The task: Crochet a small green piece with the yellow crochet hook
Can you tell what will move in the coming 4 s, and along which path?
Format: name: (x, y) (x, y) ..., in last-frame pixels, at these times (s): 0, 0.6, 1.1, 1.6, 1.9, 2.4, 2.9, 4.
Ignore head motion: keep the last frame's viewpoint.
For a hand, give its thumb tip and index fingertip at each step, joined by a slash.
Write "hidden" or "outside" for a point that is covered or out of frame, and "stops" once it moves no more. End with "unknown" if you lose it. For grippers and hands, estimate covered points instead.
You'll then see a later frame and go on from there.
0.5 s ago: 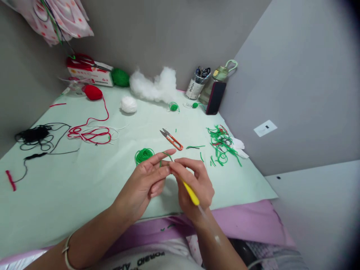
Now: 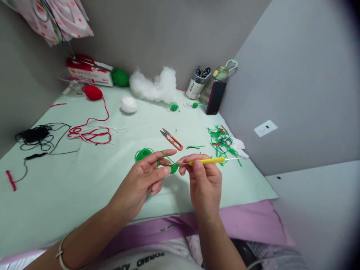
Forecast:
yellow crochet hook: (208, 161) (216, 169) (217, 168) (214, 168) (201, 195) (194, 194) (210, 161) (214, 168)
small green crochet piece: (174, 168) (170, 166) (167, 163) (170, 170) (173, 170) (171, 171) (173, 168) (166, 165)
right hand: (194, 159)/(185, 162) (196, 164)/(186, 165) (196, 163)/(187, 163) (195, 165)/(184, 165) (182, 174)/(174, 168) (180, 172)/(173, 165) (196, 160)/(186, 163) (198, 163)/(188, 164)

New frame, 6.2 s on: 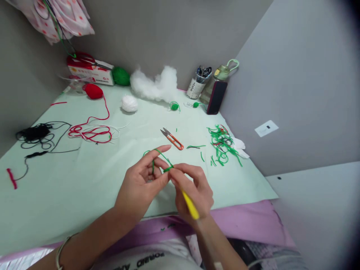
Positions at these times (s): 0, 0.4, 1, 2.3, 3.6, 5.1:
yellow crochet hook: (191, 205) (208, 171) (206, 170) (198, 191) (216, 170) (215, 175)
small loose bundle of green yarn: (148, 157) (148, 157) hidden hidden (162, 175) (163, 175)
left hand: (175, 169)/(170, 149) (176, 168)/(176, 151) (176, 167)/(177, 151) (174, 163)/(178, 156) (172, 163)/(174, 152) (169, 162)/(173, 153)
right hand: (173, 179)/(166, 172) (188, 165)/(178, 165) (188, 163)/(180, 162) (182, 173)/(175, 167) (197, 166)/(186, 166) (192, 168)/(182, 166)

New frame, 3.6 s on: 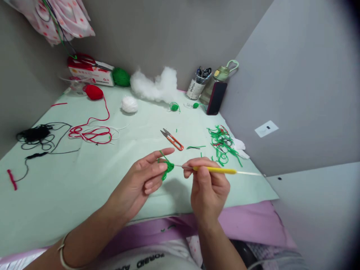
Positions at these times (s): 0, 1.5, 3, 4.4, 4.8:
yellow crochet hook: (217, 170) (216, 175) (214, 182) (207, 190) (210, 165)
small loose bundle of green yarn: (164, 175) (164, 176) (150, 192) stops
right hand: (199, 166)/(187, 166) (193, 168)/(184, 166) (189, 171)/(180, 167) (184, 179)/(175, 174) (196, 164)/(185, 166)

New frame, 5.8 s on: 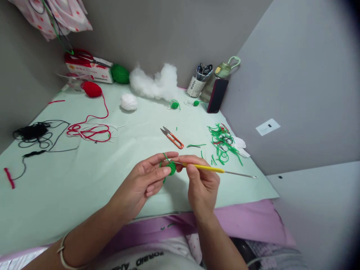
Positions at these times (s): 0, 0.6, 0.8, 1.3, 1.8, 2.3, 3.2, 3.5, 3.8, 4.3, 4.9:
yellow crochet hook: (209, 169) (215, 173) (207, 170) (210, 161) (200, 211) (206, 187) (211, 171) (213, 166) (217, 181) (189, 210) (211, 171)
small green crochet piece: (172, 168) (166, 163) (171, 167) (169, 167) (165, 164) (172, 169) (169, 168) (169, 168) (165, 167) (166, 166) (168, 167)
small loose bundle of green yarn: (155, 187) (159, 181) (154, 188) (162, 182) stops
left hand: (176, 167)/(179, 157) (172, 162)/(175, 155) (176, 164)/(176, 150) (170, 165)/(173, 154) (170, 165)/(170, 153) (178, 167)/(176, 149) (174, 167)/(173, 154) (171, 167)/(171, 154) (168, 169)/(170, 156) (171, 168)/(168, 148) (176, 168)/(176, 149)
right hand: (190, 163)/(179, 162) (190, 166)/(182, 162) (188, 163)/(180, 163) (196, 161)/(185, 163) (177, 182)/(168, 175) (186, 174)/(177, 169) (193, 165)/(181, 163) (198, 164)/(188, 166) (191, 174)/(179, 172) (173, 178)/(165, 171) (191, 166)/(182, 167)

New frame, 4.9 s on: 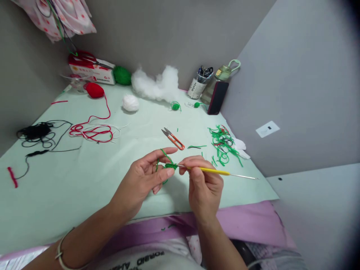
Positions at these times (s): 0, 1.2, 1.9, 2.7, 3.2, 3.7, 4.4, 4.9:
yellow crochet hook: (213, 171) (194, 191) (208, 159) (199, 200) (209, 175) (210, 171) (214, 173) (208, 172)
left hand: (178, 168)/(178, 150) (180, 161)/(179, 149) (175, 165)/(175, 150) (172, 167)/(170, 147) (177, 166)/(177, 150) (178, 168)/(177, 153) (171, 166)/(172, 151) (175, 164)/(175, 149)
right hand: (193, 166)/(185, 167) (181, 169)/(175, 163) (198, 157)/(187, 160) (177, 177)/(168, 171) (188, 167)/(179, 164) (192, 165)/(183, 165) (191, 169)/(180, 167) (189, 165)/(178, 165)

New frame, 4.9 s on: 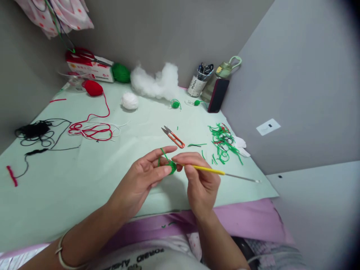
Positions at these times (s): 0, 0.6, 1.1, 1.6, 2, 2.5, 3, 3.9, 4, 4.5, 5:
yellow crochet hook: (209, 170) (204, 171) (212, 167) (205, 187) (197, 186) (208, 166) (194, 196) (213, 163) (202, 167) (205, 185) (209, 170)
small green crochet piece: (172, 167) (172, 166) (166, 166) (170, 167) (167, 163) (171, 166) (164, 165) (166, 161) (171, 165) (164, 164) (172, 164)
right hand: (189, 163)/(178, 163) (185, 164)/(177, 164) (195, 163)/(183, 163) (184, 172)/(175, 167) (177, 170)/(169, 163) (187, 162)/(179, 161) (173, 175)/(166, 169) (194, 160)/(185, 160) (186, 162)/(178, 161) (179, 173)/(170, 165) (186, 163)/(177, 162)

